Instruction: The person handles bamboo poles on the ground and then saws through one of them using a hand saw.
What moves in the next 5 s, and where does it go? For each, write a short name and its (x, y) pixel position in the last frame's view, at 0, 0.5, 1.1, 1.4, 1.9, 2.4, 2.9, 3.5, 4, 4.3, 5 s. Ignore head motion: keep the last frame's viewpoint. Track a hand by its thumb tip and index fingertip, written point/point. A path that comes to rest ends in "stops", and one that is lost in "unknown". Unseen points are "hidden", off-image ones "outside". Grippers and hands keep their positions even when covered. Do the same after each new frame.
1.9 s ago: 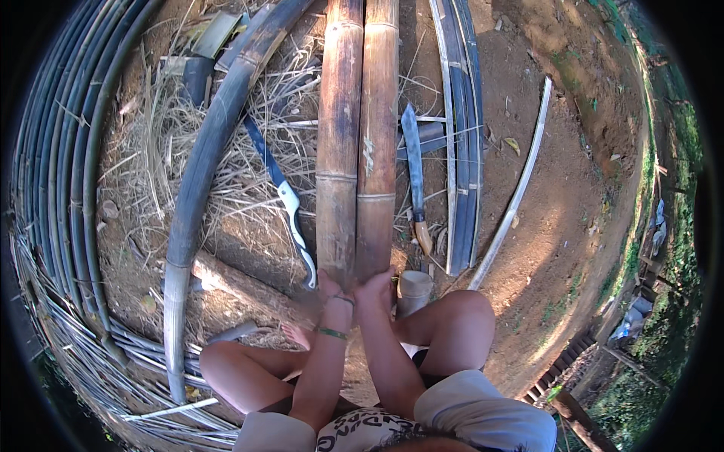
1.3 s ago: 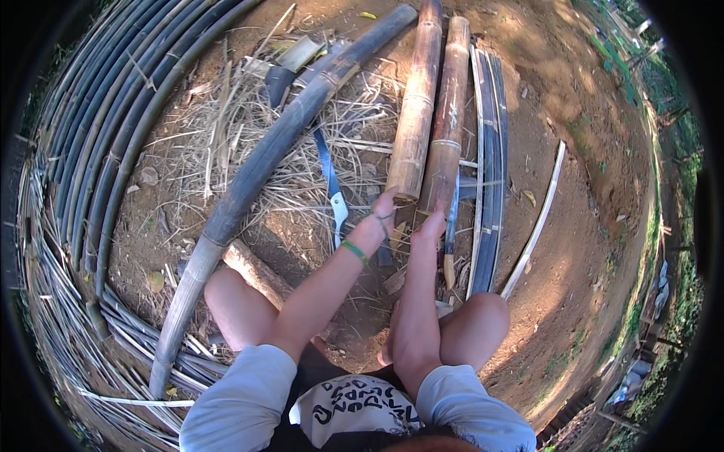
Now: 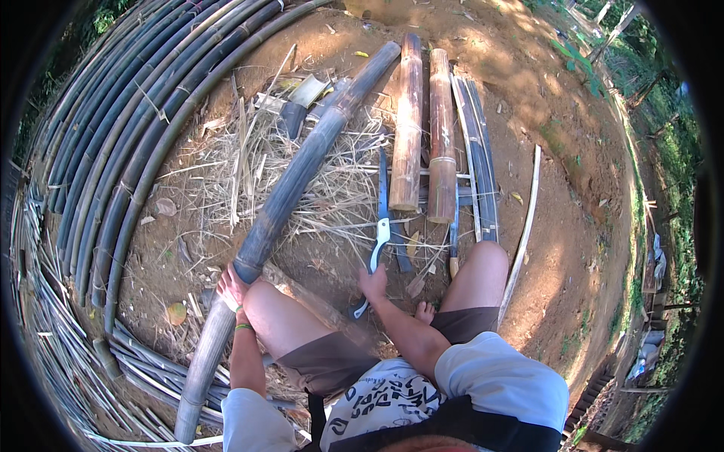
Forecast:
long dark bamboo pole: (262, 235) (257, 237) (251, 255) (257, 247) (259, 247) (250, 245) (239, 247) (230, 261) (244, 234) (253, 234) (248, 242)
dark bamboo slat: hidden hidden hidden hidden hidden (215, 393) (209, 402) (264, 433) (258, 372) (257, 316) (280, 141)
left hand: (259, 278)/(228, 261) (249, 270)/(230, 249) (252, 285)/(228, 272) (256, 371)/(241, 390) (255, 393)/(250, 403) (248, 381)/(246, 394) (275, 408)/(278, 417) (335, 443)/(344, 444) (359, 431)/(367, 429) outside (238, 282)/(224, 286)
right hand: (362, 269)/(374, 268) (366, 275)/(376, 267) (298, 271)/(302, 243) (268, 259)/(264, 225) (265, 276)/(258, 233) (251, 263)/(247, 219) (234, 235)/(223, 207) (234, 264)/(215, 235) (256, 253)/(226, 237) (261, 262)/(235, 244) (239, 232)/(241, 227)

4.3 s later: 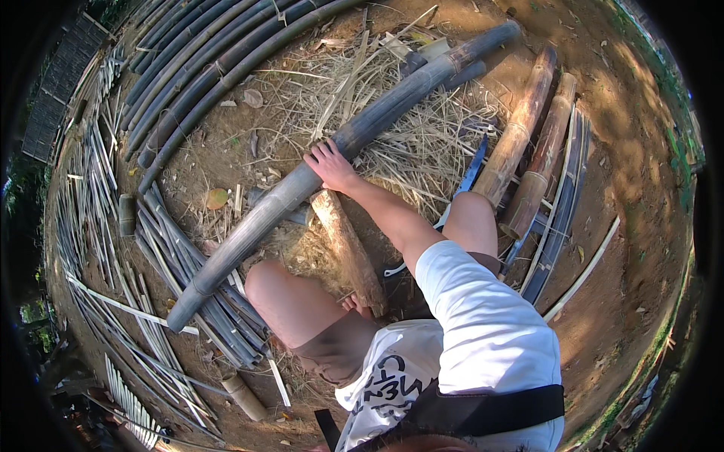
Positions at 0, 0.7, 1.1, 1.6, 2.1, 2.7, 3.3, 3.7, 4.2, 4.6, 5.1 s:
long dark bamboo pole: (328, 156) (321, 158) (340, 143) (348, 131) (350, 141) (337, 151) (344, 144) (348, 142) stops
dark bamboo slat: (280, 252) (399, 74) (405, 73) (427, 65) (440, 69) (423, 69) (425, 67) (428, 67) (432, 68) (438, 68) (439, 68)
left hand: (289, 407)/(293, 408) (294, 190)/(277, 188) (346, 146)/(328, 145) (365, 146)/(353, 121) (346, 164)/(335, 132) (348, 145)/(329, 139) (362, 134)/(331, 134) (364, 133)/(335, 133) (356, 134)/(326, 135) stops
right hand: (324, 184)/(307, 155) (318, 144)/(321, 141) (373, 107)/(381, 106) (393, 101)/(399, 94) (410, 95)/(422, 89) (399, 95)/(418, 99) (397, 95)/(413, 95) (399, 96)/(428, 93) (390, 98)/(419, 99) stops

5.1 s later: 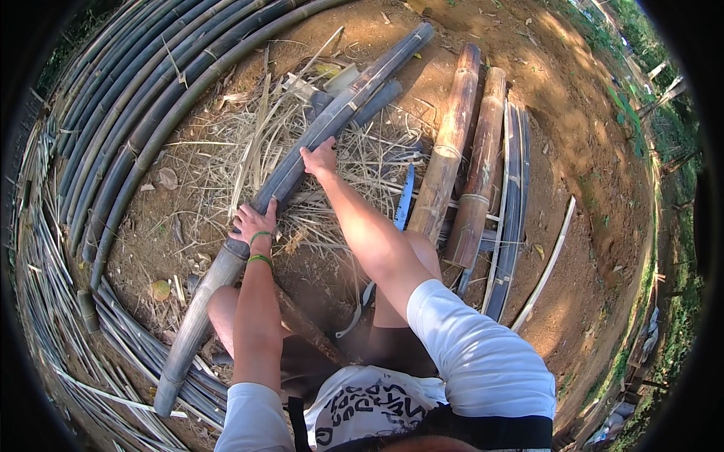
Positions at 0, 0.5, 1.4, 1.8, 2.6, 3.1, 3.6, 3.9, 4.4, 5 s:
long dark bamboo pole: (266, 207) (267, 202) (265, 196) (258, 214) (257, 209) (268, 193) (234, 226) (239, 233) (235, 242) (239, 243)
dark bamboo slat: (342, 116) (350, 124) (377, 136) stops
long dark bamboo slat: (505, 203) (505, 203) (505, 203) (501, 217) (504, 239) (562, 236) (358, 146) (335, 134) (308, 139) (321, 140)
left hand: (275, 202)/(246, 208) (276, 199)/(247, 205) (267, 199)/(235, 207) (273, 198)/(242, 204) (275, 198)/(246, 206) (273, 196)/(242, 199) (240, 232)/(220, 227) (237, 238)/(229, 231) (232, 242)/(231, 233) (247, 244)/(229, 239)
right hand: (303, 149)/(334, 140) (317, 155)/(339, 149) (483, 262)/(491, 260) (485, 285)/(493, 279) (505, 283)/(505, 286) (548, 239)/(544, 240) (366, 131)/(363, 134) (322, 137)/(327, 140) (314, 142)/(315, 144) (313, 143)/(315, 145)

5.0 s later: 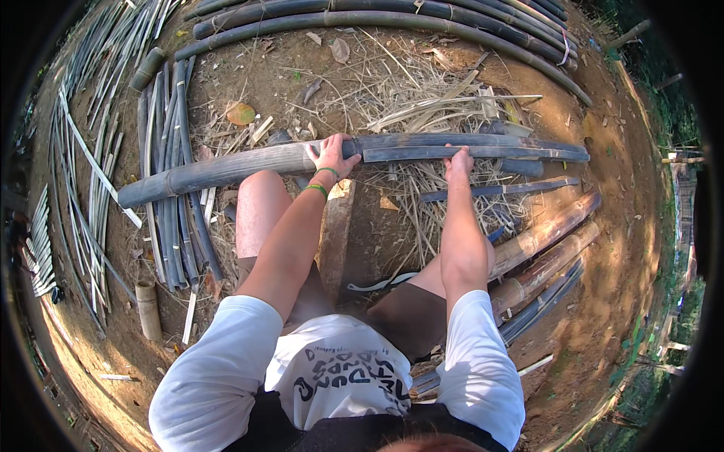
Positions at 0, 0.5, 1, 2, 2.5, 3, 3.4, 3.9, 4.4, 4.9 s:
long dark bamboo pole: (353, 150) (352, 151) (358, 147) (360, 152) (337, 154) (339, 148) (354, 152) (359, 151) (372, 148) (370, 147)
long dark bamboo slat: (475, 151) (477, 155) (473, 162) (486, 92) (221, 132) (238, 160) (296, 146) (327, 116) (547, 216) (515, 338)
right hand: (466, 147)/(463, 149) (458, 141)/(451, 147) (452, 149)/(449, 158) (471, 104)/(464, 112) (283, 127)/(313, 120) (290, 150)/(318, 141) (282, 157)/(306, 147) (315, 129)/(347, 121) (520, 265)/(514, 282) (471, 355)/(455, 366)

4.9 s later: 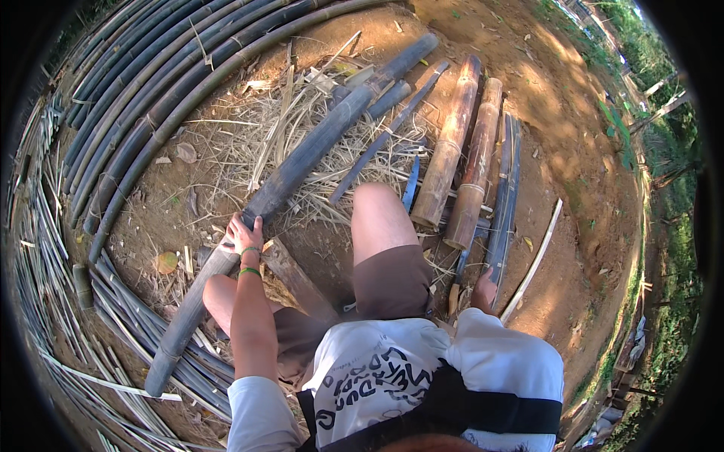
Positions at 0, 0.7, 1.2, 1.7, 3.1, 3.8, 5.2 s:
dark bamboo slat: (389, 130) (389, 130) (379, 114) (357, 102) (344, 120) (347, 114) (299, 147)
long dark bamboo slat: (503, 226) (500, 200) stops
left hand: (259, 219)/(240, 214) (257, 222)/(238, 217) (257, 221)/(238, 216) (257, 220)/(238, 216) (259, 220)/(239, 216) (285, 190)/(258, 187) (284, 190)/(256, 186)
right hand: (488, 266)/(487, 284) (365, 153)/(368, 158) (366, 126)/(365, 123) (349, 113)/(348, 111) (343, 115)/(350, 112) (344, 116)/(358, 110) (302, 146)/(299, 143)

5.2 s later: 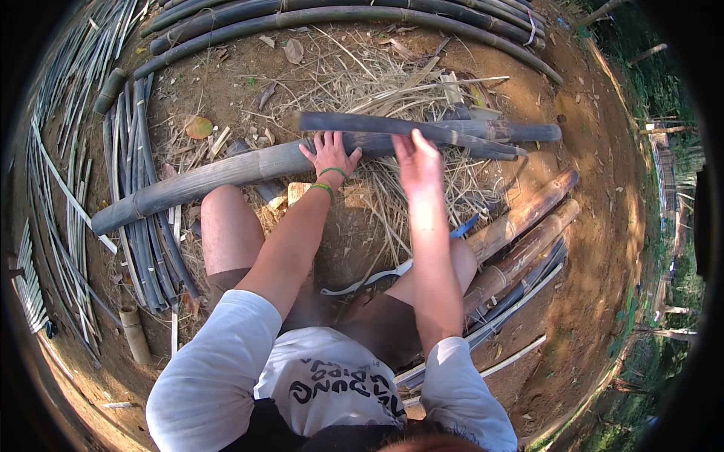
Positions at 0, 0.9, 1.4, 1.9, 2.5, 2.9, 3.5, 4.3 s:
long dark bamboo pole: (337, 149) (310, 146) stops
dark bamboo slat: (419, 131) (256, 159) (225, 172) (201, 180) (202, 179) (215, 193) (202, 180) (198, 179)
left hand: (359, 151)/(337, 128) (218, 146)/(231, 143) (185, 172)/(195, 172) (171, 187)/(171, 199) (172, 188)/(176, 199) (168, 198)/(170, 210) (164, 186)/(168, 200) (148, 190)/(150, 204)
right hand: (414, 131)/(413, 126) (352, 159)/(373, 161) (369, 139)/(380, 134) (339, 148)/(358, 138) (347, 150)/(363, 141) (357, 149)/(371, 139) (360, 148)/(376, 140) (335, 148)/(347, 142)

